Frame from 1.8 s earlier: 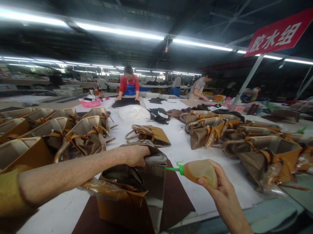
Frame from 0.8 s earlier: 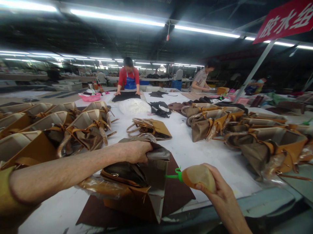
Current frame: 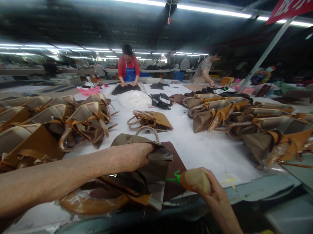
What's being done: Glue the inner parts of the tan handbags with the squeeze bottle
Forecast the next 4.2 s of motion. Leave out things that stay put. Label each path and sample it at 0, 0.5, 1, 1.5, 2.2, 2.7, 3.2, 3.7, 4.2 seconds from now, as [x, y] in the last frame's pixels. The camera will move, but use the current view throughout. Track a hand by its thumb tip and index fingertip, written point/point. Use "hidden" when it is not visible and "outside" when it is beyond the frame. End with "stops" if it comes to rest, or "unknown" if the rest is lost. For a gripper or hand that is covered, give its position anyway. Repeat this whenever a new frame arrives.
glue squeeze bottle with green nozzle: [194, 181] [195, 185] [197, 190] [198, 199] [199, 190] [199, 192] [200, 201] [197, 202] [201, 213]
tan handbag with brown lining: [128, 182] [128, 199] [125, 208] [125, 208] [125, 206] [125, 206] [124, 207] [124, 206] [121, 218]
left hand: [145, 161]/[151, 157] [142, 182]/[142, 181] [134, 198]/[143, 197] [135, 196]/[142, 200] [136, 193]/[141, 197] [132, 194]/[140, 199] [130, 195]/[141, 198] [132, 194]/[141, 202] [118, 231]/[146, 207]
right hand: [194, 182]/[198, 171] [195, 183]/[198, 176] [198, 189]/[200, 183] [198, 200]/[200, 191] [198, 186]/[200, 181] [198, 189]/[200, 183] [200, 199]/[202, 191] [198, 201]/[200, 192] [201, 211]/[202, 201]

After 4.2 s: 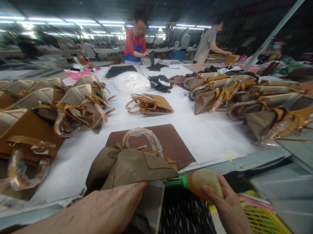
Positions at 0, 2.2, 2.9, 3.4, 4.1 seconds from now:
glue squeeze bottle with green nozzle: [203, 184] [194, 170] [193, 168] [196, 176] [195, 171]
tan handbag with brown lining: [128, 194] [133, 171] [132, 173] [133, 171] [133, 169]
left hand: [127, 205]/[152, 183] [132, 176]/[150, 163] stops
right hand: [204, 183]/[204, 174] [194, 168]/[195, 163] [191, 166]/[194, 162] [194, 174]/[196, 168] [194, 168]/[196, 164]

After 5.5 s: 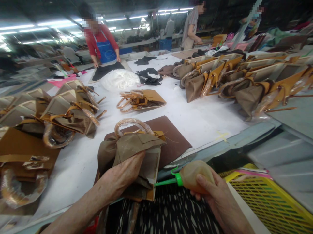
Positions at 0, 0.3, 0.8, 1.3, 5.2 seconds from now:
glue squeeze bottle with green nozzle: [197, 177] [194, 179] [194, 182] [198, 185] [160, 83]
tan handbag with brown lining: [130, 165] [130, 165] [130, 164] [130, 166] [119, 138]
left hand: [128, 165]/[144, 153] [129, 164]/[143, 153] [130, 164]/[144, 151] [129, 168]/[145, 154] [121, 162]/[127, 151]
right hand: [196, 174]/[193, 170] [194, 173]/[191, 173] [194, 177]/[190, 176] [196, 183]/[200, 171] [168, 75]/[149, 82]

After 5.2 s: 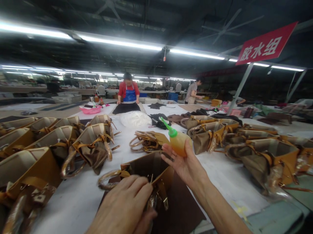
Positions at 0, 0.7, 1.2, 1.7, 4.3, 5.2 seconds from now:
glue squeeze bottle with green nozzle: [180, 144] [181, 157] [183, 161] [183, 163] [207, 193] [200, 187]
tan handbag with brown lining: [144, 185] [143, 198] hidden hidden hidden [127, 213]
left hand: [144, 215]/[149, 202] [143, 195]/[146, 200] unknown
right hand: [186, 140]/[172, 140] [190, 149]/[173, 154] [191, 151]/[174, 160] [190, 153]/[173, 162] [208, 192]/[213, 178] [198, 192]/[205, 177]

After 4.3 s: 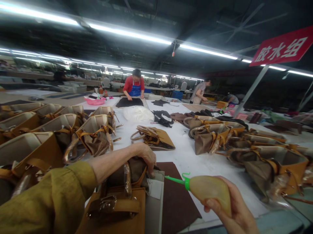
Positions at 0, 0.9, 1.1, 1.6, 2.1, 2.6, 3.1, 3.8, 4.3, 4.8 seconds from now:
glue squeeze bottle with green nozzle: [209, 193] [201, 187] [204, 191] [202, 191] [202, 191] [202, 189] [202, 187] [200, 200] [200, 223] outside
tan handbag with brown lining: hidden [126, 203] [126, 203] [127, 202] [128, 202] [128, 203] [129, 204] [128, 208] [128, 211] [128, 213]
right hand: [210, 192]/[215, 179] [200, 191]/[208, 177] [202, 194]/[210, 179] [200, 193]/[207, 179] [201, 191]/[207, 181] [203, 190]/[206, 180] [203, 186]/[202, 179] [200, 198]/[203, 189] [198, 224]/[203, 208] outside/[201, 223]

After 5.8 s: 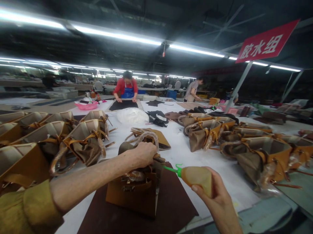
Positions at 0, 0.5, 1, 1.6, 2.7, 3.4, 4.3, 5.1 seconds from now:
glue squeeze bottle with green nozzle: [196, 179] [186, 188] [185, 198] [187, 203] [186, 211] [189, 213] [191, 219] [191, 230]
tan handbag with brown lining: [134, 182] [134, 182] [130, 193] [126, 206] [124, 217] [123, 223] stops
left hand: [152, 162]/[150, 158] [148, 166]/[148, 165] [142, 187]/[143, 188] [134, 195]/[140, 189] [139, 194]/[141, 193] [138, 205]/[140, 202] [138, 208]/[140, 204] [137, 209]/[140, 206]
right hand: [195, 184]/[203, 170] [185, 191]/[190, 178] [183, 199]/[187, 188] [185, 203]/[187, 196] [184, 210]/[188, 205] [187, 209]/[190, 209] [188, 214]/[191, 214] [188, 223]/[189, 223]

